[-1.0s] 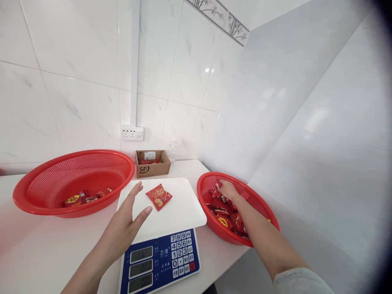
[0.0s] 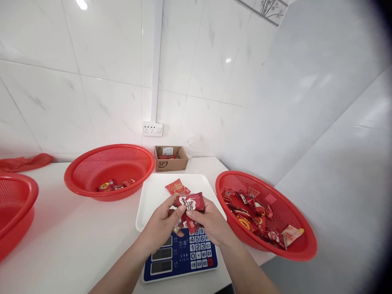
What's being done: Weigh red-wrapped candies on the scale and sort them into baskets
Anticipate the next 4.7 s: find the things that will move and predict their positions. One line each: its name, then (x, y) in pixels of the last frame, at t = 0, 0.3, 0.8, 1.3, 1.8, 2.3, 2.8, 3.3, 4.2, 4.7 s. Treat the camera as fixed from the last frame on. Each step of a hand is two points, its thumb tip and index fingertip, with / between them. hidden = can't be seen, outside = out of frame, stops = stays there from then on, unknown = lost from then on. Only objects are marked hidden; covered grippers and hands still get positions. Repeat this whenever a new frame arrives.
dark red packet with white label: (192, 203) (188, 202) (186, 206) (186, 206) (185, 208) (188, 210) stops
small pink and gold candy: (178, 225) (178, 214) (155, 192) (166, 199) (171, 207) stops
small dark red candy with black label: (191, 225) (196, 220) (201, 210) (199, 190) (201, 191) (201, 191) (195, 193) (192, 197) (191, 196) (195, 196)
left hand: (187, 203)/(189, 198) (184, 202)/(181, 207) (161, 188)/(161, 185) (168, 201)/(177, 193) (173, 217)/(180, 217) (174, 216)/(179, 209) (175, 218)/(178, 211) (175, 218)/(177, 216) (176, 219)/(178, 214) (173, 205)/(176, 198)
right hand: (185, 211)/(183, 201) (189, 202)/(187, 202) (198, 199)/(196, 188) (197, 198)/(193, 191) (188, 216)/(181, 212) (192, 209)/(183, 208) (201, 199)/(191, 196) (190, 212)/(181, 204) (193, 205)/(186, 200) (225, 196)/(218, 190)

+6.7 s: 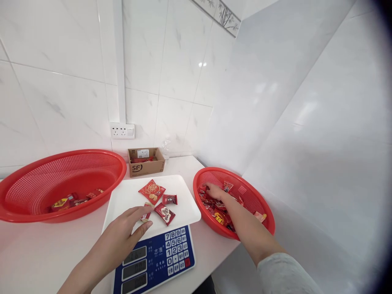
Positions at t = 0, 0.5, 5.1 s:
left hand: (149, 220)/(154, 206) (146, 219)/(152, 208) (150, 190)/(153, 191)

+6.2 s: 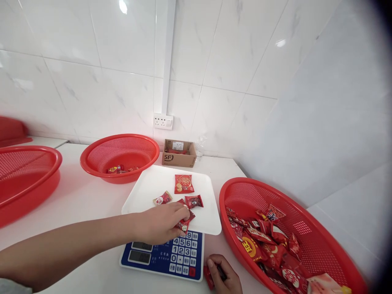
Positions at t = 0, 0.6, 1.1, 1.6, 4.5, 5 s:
small red and white candy: (183, 225) (177, 189) (164, 202) (170, 208) hidden hidden
red candy with black label: (209, 276) (209, 277) (208, 276) (208, 276) (216, 269) (237, 249)
small red candy: hidden hidden hidden hidden (236, 264) (262, 255)
left hand: (182, 235)/(187, 227) (178, 193)/(180, 188) (168, 206)/(168, 200) (170, 213)/(174, 206) unknown
right hand: (208, 258)/(206, 269) (208, 259)/(206, 269) (208, 259)/(206, 269) (208, 259)/(206, 269) (226, 250)/(216, 244) (250, 237)/(242, 232)

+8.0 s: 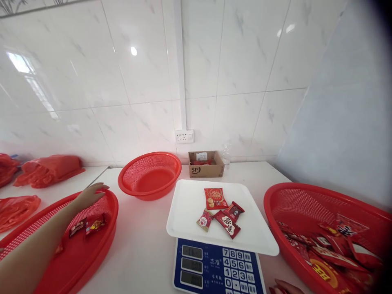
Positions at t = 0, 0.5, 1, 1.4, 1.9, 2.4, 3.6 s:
small pink and gold candy: (205, 220) (205, 220) (205, 220) (211, 218) (175, 198) hidden hidden
left hand: (105, 192)/(109, 186) (147, 200)/(151, 198) (172, 217)/(175, 206) (211, 224)/(215, 218) (176, 200)/(182, 199) (172, 187)/(173, 182) (162, 173)/(162, 170)

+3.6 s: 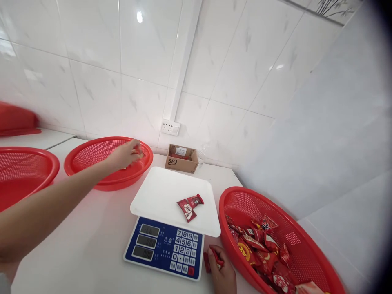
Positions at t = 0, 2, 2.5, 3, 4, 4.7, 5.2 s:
small dark red candy with black label: (195, 201) (187, 193) hidden hidden hidden hidden hidden
red candy with black label: (208, 261) (207, 262) hidden hidden (175, 189) stops
small red candy: (218, 259) (218, 259) hidden hidden (191, 187) (217, 194) hidden
left hand: (140, 154)/(141, 151) (182, 197)/(190, 196) (137, 165)/(138, 156) (128, 192)/(133, 189) (128, 190)/(135, 190) (132, 190)/(136, 190) (133, 191)/(137, 192)

